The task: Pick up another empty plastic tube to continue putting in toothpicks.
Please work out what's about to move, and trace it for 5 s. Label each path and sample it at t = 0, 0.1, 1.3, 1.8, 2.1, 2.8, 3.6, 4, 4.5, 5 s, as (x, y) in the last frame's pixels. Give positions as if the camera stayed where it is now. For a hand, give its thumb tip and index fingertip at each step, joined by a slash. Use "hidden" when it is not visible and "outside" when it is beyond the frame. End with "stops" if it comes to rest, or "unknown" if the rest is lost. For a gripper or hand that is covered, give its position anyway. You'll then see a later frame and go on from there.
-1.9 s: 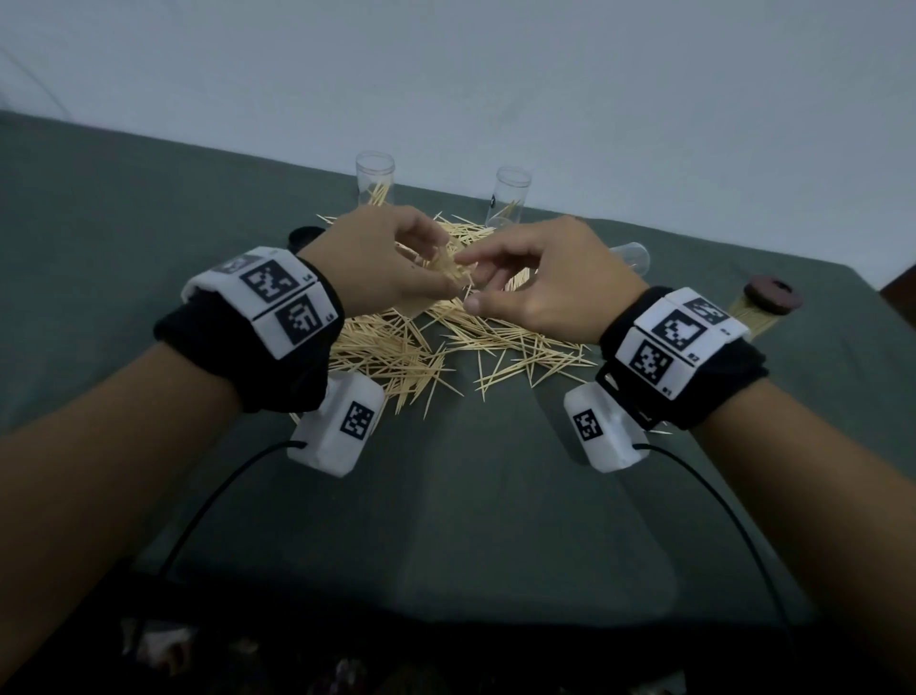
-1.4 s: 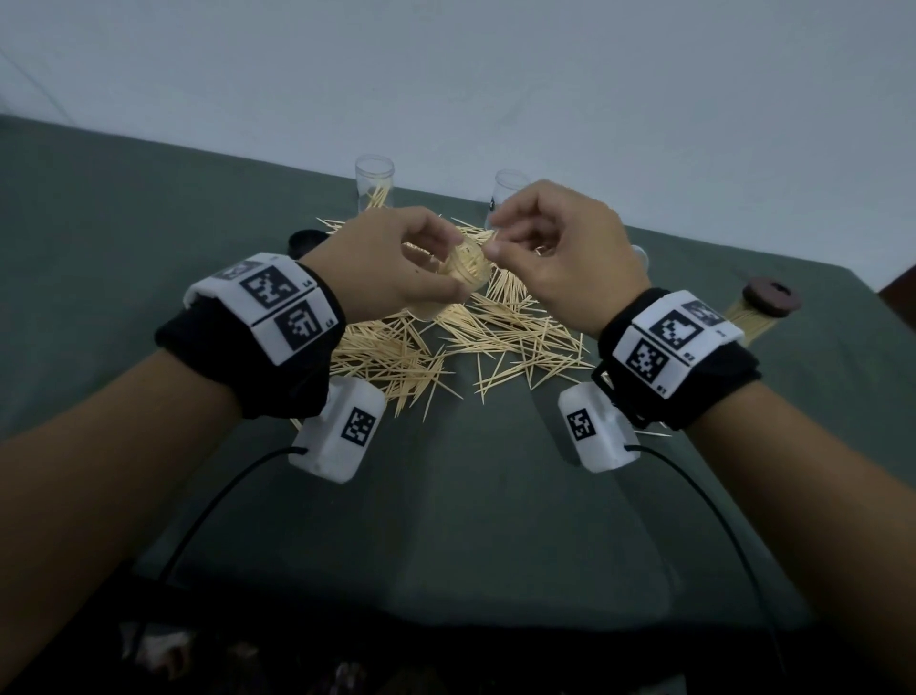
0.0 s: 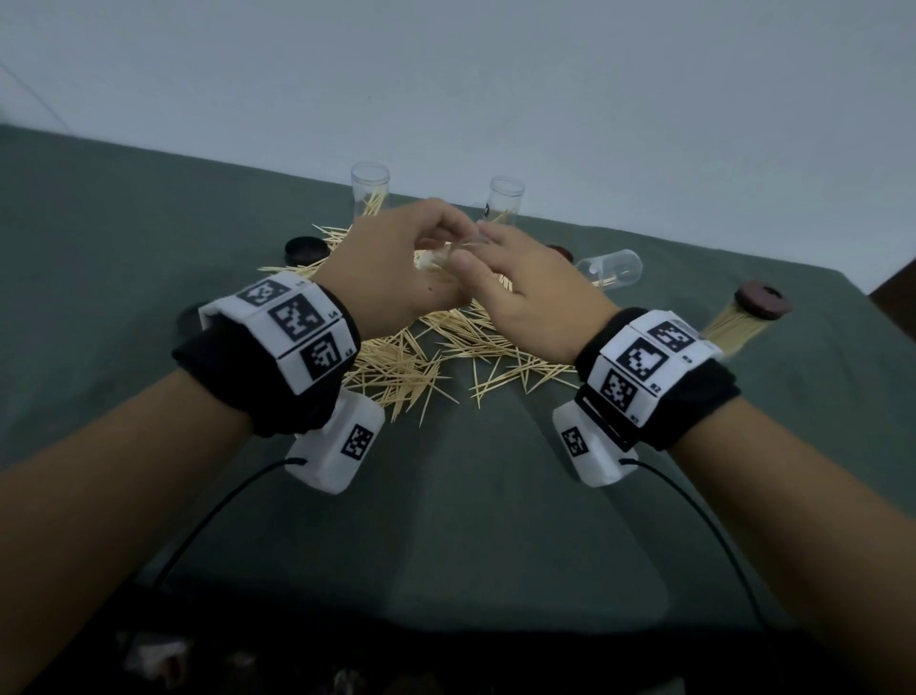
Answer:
clear plastic tube with toothpicks: (434, 259) (438, 265) (512, 307) (510, 307) (506, 304) (491, 302) (488, 301) (477, 290) (465, 283) (472, 282)
left hand: (480, 283)/(474, 234) (488, 294)/(488, 240) (523, 343)/(530, 280) (523, 342)/(528, 279) (519, 345)/(525, 281) (501, 341)/(510, 279) (497, 340)/(505, 276) (488, 329)/(491, 265) (476, 312)/(474, 253) (486, 317)/(483, 257)
right hand: (454, 256)/(438, 274) (445, 252)/(441, 306) (646, 365)/(633, 349) (634, 434)/(625, 374) (563, 372)/(549, 341) (605, 329)/(599, 330) (583, 359)/(574, 356) (530, 378)/(544, 314) (495, 353)/(492, 310) (581, 424)/(561, 308)

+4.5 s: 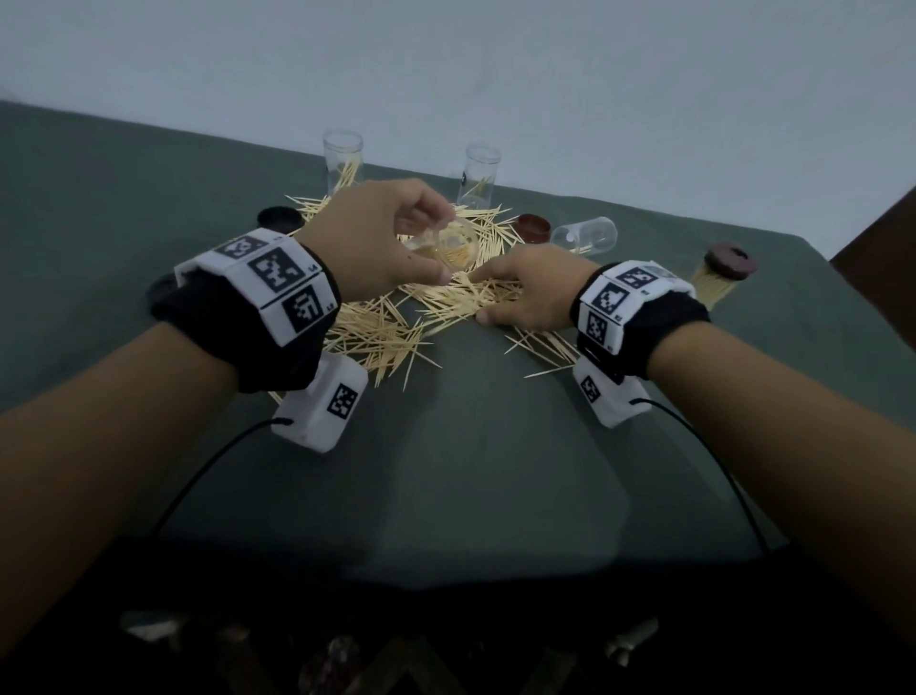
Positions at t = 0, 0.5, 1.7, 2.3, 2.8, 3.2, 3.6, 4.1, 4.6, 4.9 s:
clear plastic tube with toothpicks: (444, 246) (451, 245) (434, 244) (408, 220) (405, 222) (405, 221) (387, 227) (380, 243) (396, 240) (404, 246)
small bunch of toothpicks: hidden hidden hidden hidden (449, 289) (449, 287) (470, 280) (458, 260) (443, 255) (438, 256)
left hand: (455, 275)/(452, 216) (466, 279)/(461, 220) (448, 273)/(442, 219) (424, 248)/(412, 198) (422, 248)/(410, 198) (421, 250)/(409, 200) (402, 256)/(401, 199) (394, 269)/(407, 215) (420, 269)/(418, 215) (428, 276)/(433, 221)
right hand: (476, 318)/(472, 277) (561, 384)/(539, 273) (507, 365)/(490, 278) (450, 332)/(458, 266) (462, 315)/(444, 270) (460, 302)/(454, 289) (483, 291)/(480, 277) (473, 265)/(465, 240) (456, 267)/(448, 242) (452, 268)/(439, 246)

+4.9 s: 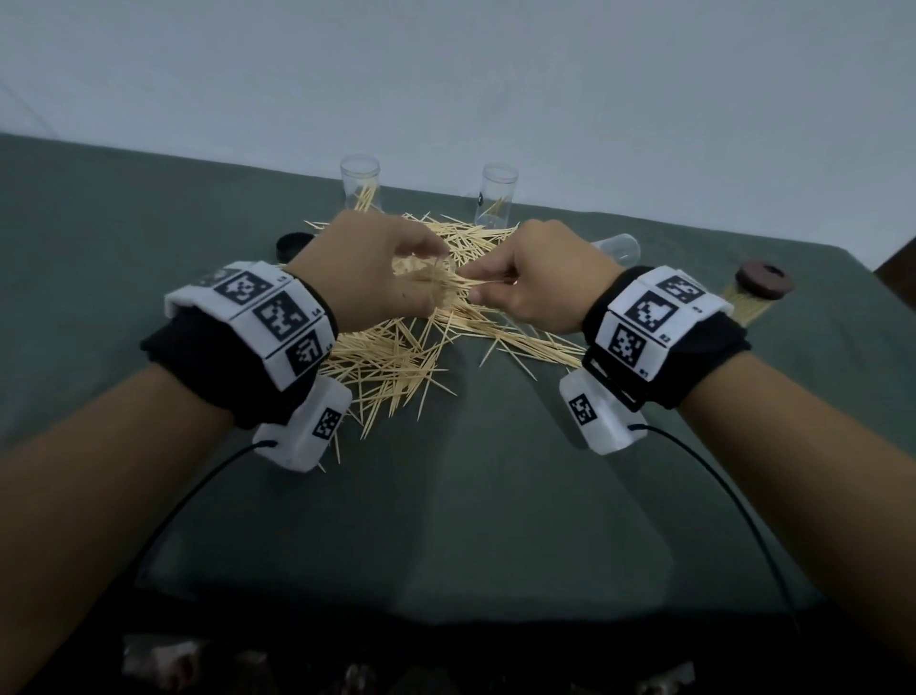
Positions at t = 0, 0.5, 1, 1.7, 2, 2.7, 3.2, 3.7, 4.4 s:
clear plastic tube with toothpicks: (418, 272) (426, 268) (429, 270) (439, 274) (441, 275) (436, 272) (408, 261) (411, 255) (399, 247)
left hand: (442, 302)/(447, 247) (461, 295)/(452, 247) (462, 297)/(454, 254) (469, 297)/(459, 253) (470, 298)/(462, 254) (463, 291)/(453, 243) (443, 276)/(432, 230) (442, 270)/(426, 226) (428, 262)/(413, 221)
right hand: (467, 293)/(453, 271) (462, 282)/(442, 273) (476, 277)/(444, 263) (466, 272)/(450, 252) (460, 272)/(449, 256) (480, 267)/(459, 261) (469, 279)/(460, 255) (534, 358)/(520, 345) (442, 326)/(439, 276)

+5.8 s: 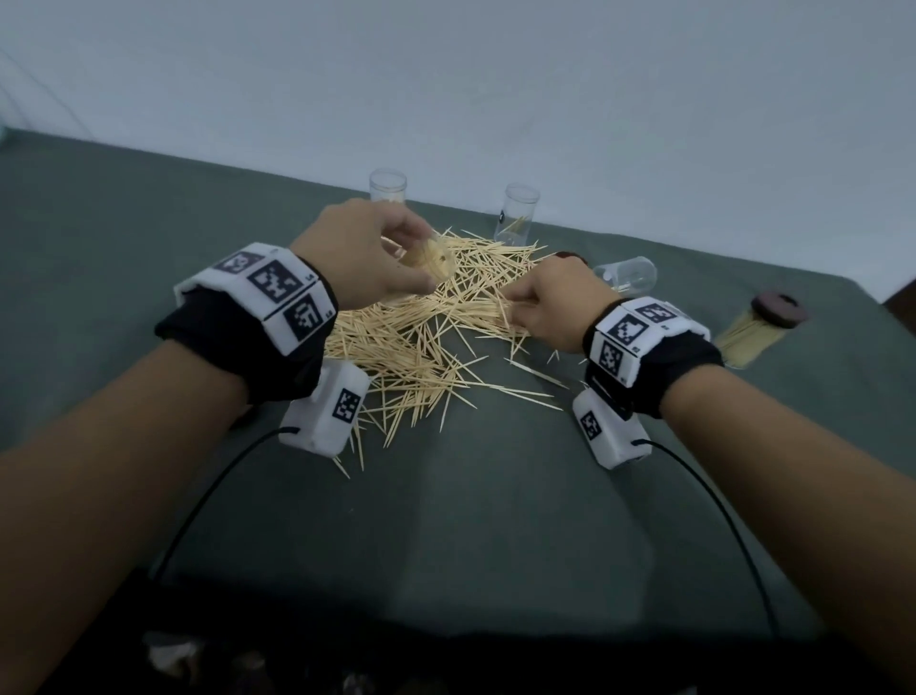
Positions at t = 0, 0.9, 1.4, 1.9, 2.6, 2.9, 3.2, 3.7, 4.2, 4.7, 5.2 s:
clear plastic tube with toothpicks: (422, 262) (447, 282) (456, 290) (459, 293) (459, 299) (459, 295) (461, 295) (468, 305) (475, 300) (471, 282) (464, 270)
small bunch of toothpicks: (484, 308) (483, 289) (480, 292) (480, 294) (490, 295) (480, 286) (481, 285) (481, 287) (490, 282) hidden hidden
left hand: (444, 282)/(435, 235) (477, 310)/(471, 260) (484, 316)/(479, 268) (493, 315)/(488, 269) (494, 323)/(487, 276) (490, 311)/(480, 267) (491, 314)/(481, 266) (498, 320)/(492, 274) (498, 310)/(495, 265) (490, 305)/(483, 251) (481, 286)/(473, 237)
right hand: (511, 308)/(517, 326) (506, 297)/(505, 320) (490, 300)/(480, 280) (490, 297)/(476, 276) (489, 300)/(477, 279) (495, 280)/(482, 268) (492, 287)/(484, 273) (489, 281)/(483, 265) (500, 269)/(499, 264) (542, 283)/(485, 272) (567, 249)/(526, 225)

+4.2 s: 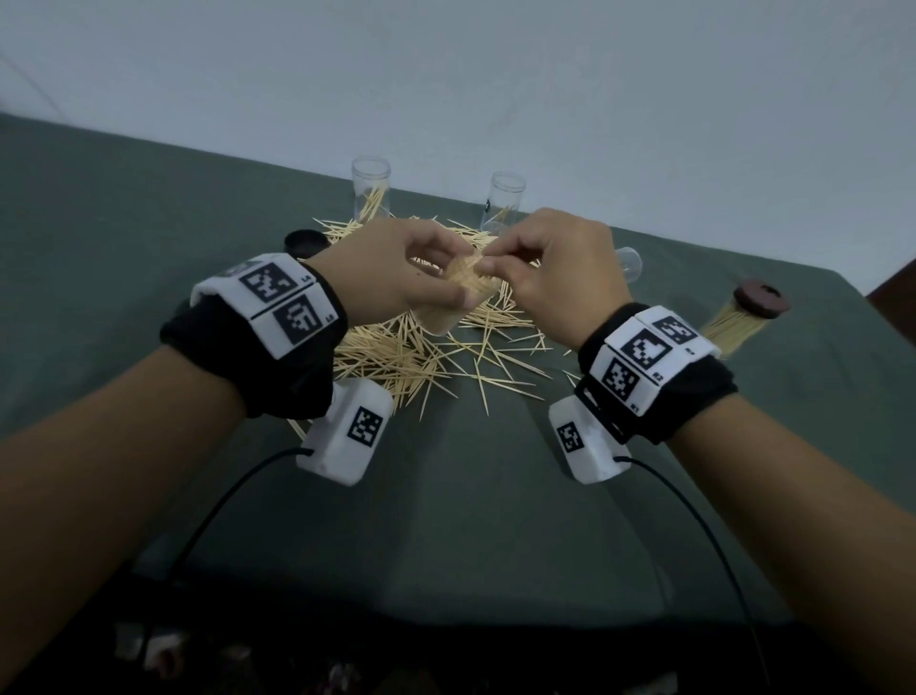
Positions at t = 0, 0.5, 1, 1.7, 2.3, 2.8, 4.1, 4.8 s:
clear plastic tube with toothpicks: (455, 288) (451, 269) (445, 257) (436, 261) (435, 255) (429, 255) (427, 261) (403, 258)
small bunch of toothpicks: hidden hidden hidden hidden hidden hidden (459, 310) (500, 275)
left hand: (477, 298)/(476, 252) (470, 292)/(464, 238) (461, 273)/(454, 223) (455, 275)/(445, 228) (455, 272)/(445, 223) (451, 273)/(439, 225) (447, 277)/(438, 228) (421, 290)/(429, 234)
right hand: (481, 256)/(480, 252) (524, 271)/(466, 259) (549, 237)/(508, 212) (478, 283)/(501, 267) (455, 334)/(458, 307) (464, 352)/(503, 315) (478, 323)/(471, 314) (514, 281)/(507, 269)

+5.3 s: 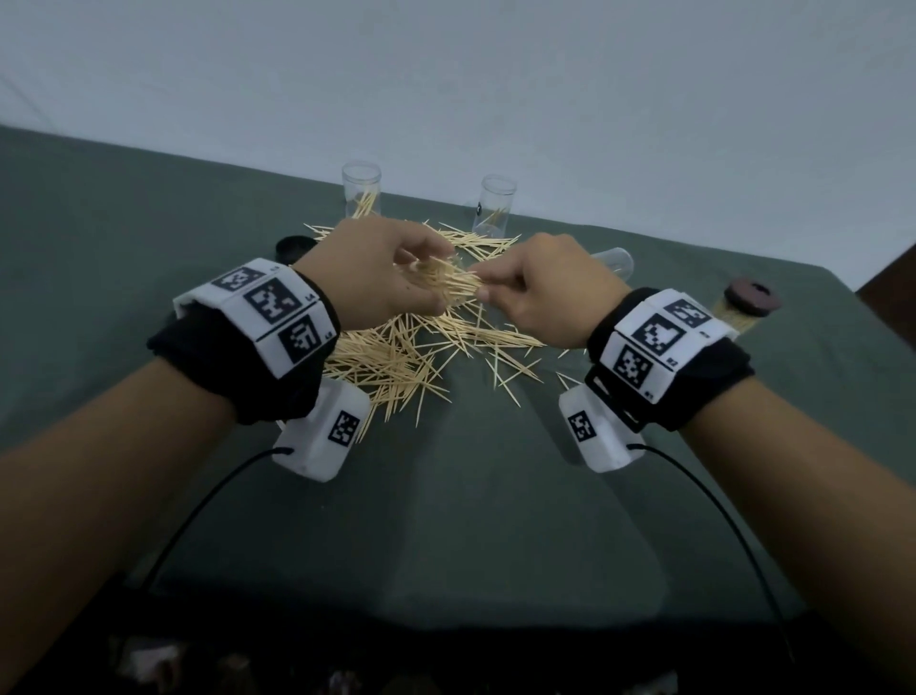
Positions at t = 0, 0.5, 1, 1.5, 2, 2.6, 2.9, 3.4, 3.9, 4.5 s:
clear plastic tube with toothpicks: (422, 274) (416, 273) (423, 278) (437, 287) (440, 288) (444, 288) (439, 289) (437, 282) (451, 296) (431, 282)
left hand: (451, 306)/(457, 251) (446, 306)/(446, 253) (452, 306)/(452, 253) (463, 307)/(460, 261) (468, 308)/(460, 259) (467, 303)/(460, 255) (473, 307)/(470, 261) (464, 285)/(452, 244) (477, 309)/(475, 262) (457, 294)/(444, 250)
right hand: (480, 287)/(483, 311) (485, 288)/(481, 301) (473, 274)/(472, 283) (458, 283)/(450, 268) (461, 276)/(449, 261) (479, 277)/(450, 265) (471, 271)/(456, 263) (468, 288)/(446, 261) (472, 260)/(475, 267) (499, 271)/(453, 237)

